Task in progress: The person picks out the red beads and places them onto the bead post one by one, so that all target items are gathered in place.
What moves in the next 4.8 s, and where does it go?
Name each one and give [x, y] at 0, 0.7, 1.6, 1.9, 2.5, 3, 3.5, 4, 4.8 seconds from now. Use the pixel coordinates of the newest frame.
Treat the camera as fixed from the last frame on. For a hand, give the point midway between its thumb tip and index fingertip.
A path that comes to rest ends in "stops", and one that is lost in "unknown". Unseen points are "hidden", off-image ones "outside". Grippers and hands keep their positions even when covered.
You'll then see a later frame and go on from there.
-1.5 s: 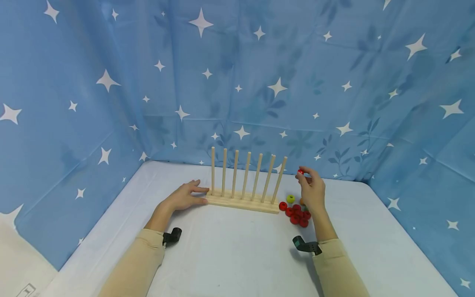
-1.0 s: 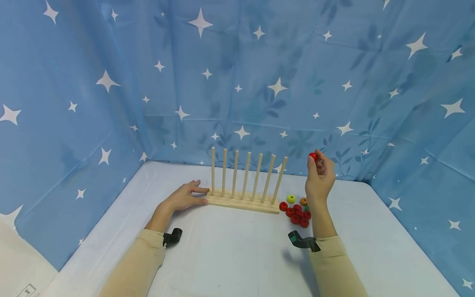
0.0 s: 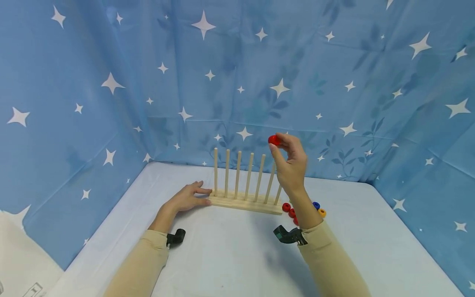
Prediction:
red wooden bead: [274, 141] [245, 136] [221, 141] [218, 144] [216, 148] [216, 149] [216, 193] stops
right hand: [277, 140] [247, 135] [222, 141] [218, 145] [217, 148] [217, 149] [218, 147] [232, 145] [267, 165]

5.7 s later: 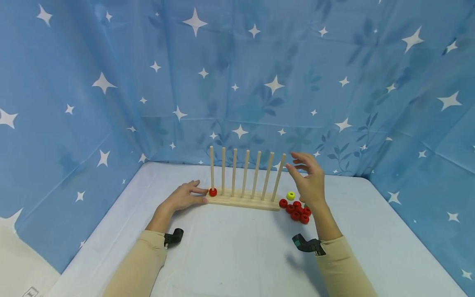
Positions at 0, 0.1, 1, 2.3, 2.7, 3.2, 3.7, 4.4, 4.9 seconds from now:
red wooden bead: [283, 203] [283, 203] [283, 203] [283, 203] [283, 203] [282, 202] [283, 200] [289, 177] [293, 166]
right hand: [293, 161] [293, 161] [288, 177] [287, 191] [285, 199] [284, 203] [286, 200] [291, 176] [296, 165]

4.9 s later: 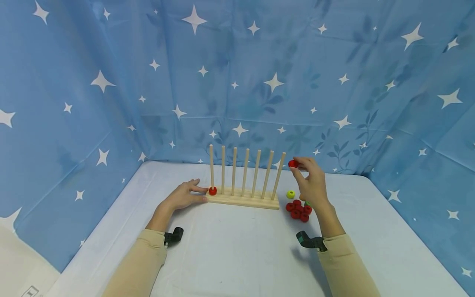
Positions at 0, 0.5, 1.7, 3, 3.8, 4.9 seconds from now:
red wooden bead: [293, 164] [292, 158] [261, 155] [227, 149] [217, 139] [211, 144]
right hand: [296, 163] [296, 157] [264, 155] [230, 149] [218, 139] [213, 145]

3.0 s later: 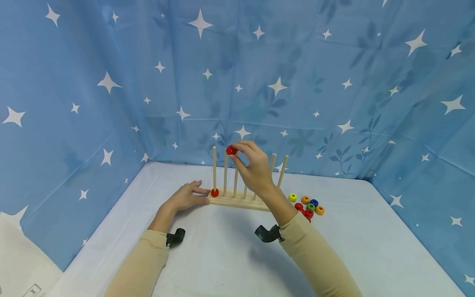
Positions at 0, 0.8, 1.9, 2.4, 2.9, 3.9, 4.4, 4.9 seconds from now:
red wooden bead: [231, 151] [221, 141] [214, 146] [214, 146] [214, 146] [215, 188] stops
right hand: [234, 151] [222, 141] [216, 147] [215, 147] [215, 147] [231, 140] [256, 154] [271, 157]

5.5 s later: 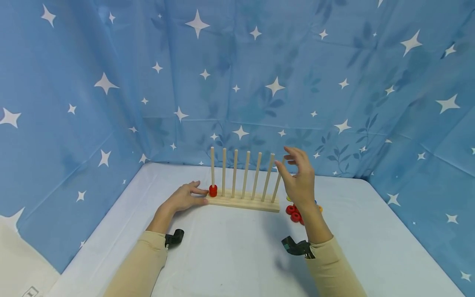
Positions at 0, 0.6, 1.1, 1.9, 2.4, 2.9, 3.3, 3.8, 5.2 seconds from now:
right hand: [284, 155] [297, 156] [301, 163] [299, 176] [298, 182] [298, 191] [298, 198] stops

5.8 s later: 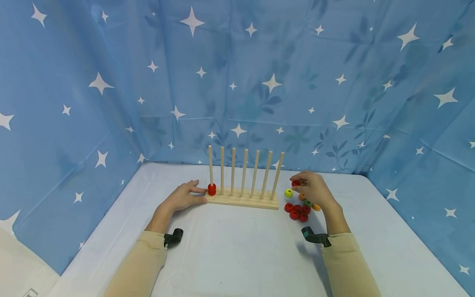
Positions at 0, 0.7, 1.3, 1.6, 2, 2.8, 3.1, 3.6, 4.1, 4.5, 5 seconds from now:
red wooden bead: [296, 183] [301, 166] [299, 157] [293, 155] [283, 156] [260, 151] [252, 147] [238, 140] [229, 136] [224, 136] [217, 137]
right hand: [296, 184] [302, 165] [300, 155] [294, 154] [284, 156] [261, 150] [253, 146] [239, 140] [231, 136] [225, 135] [218, 137]

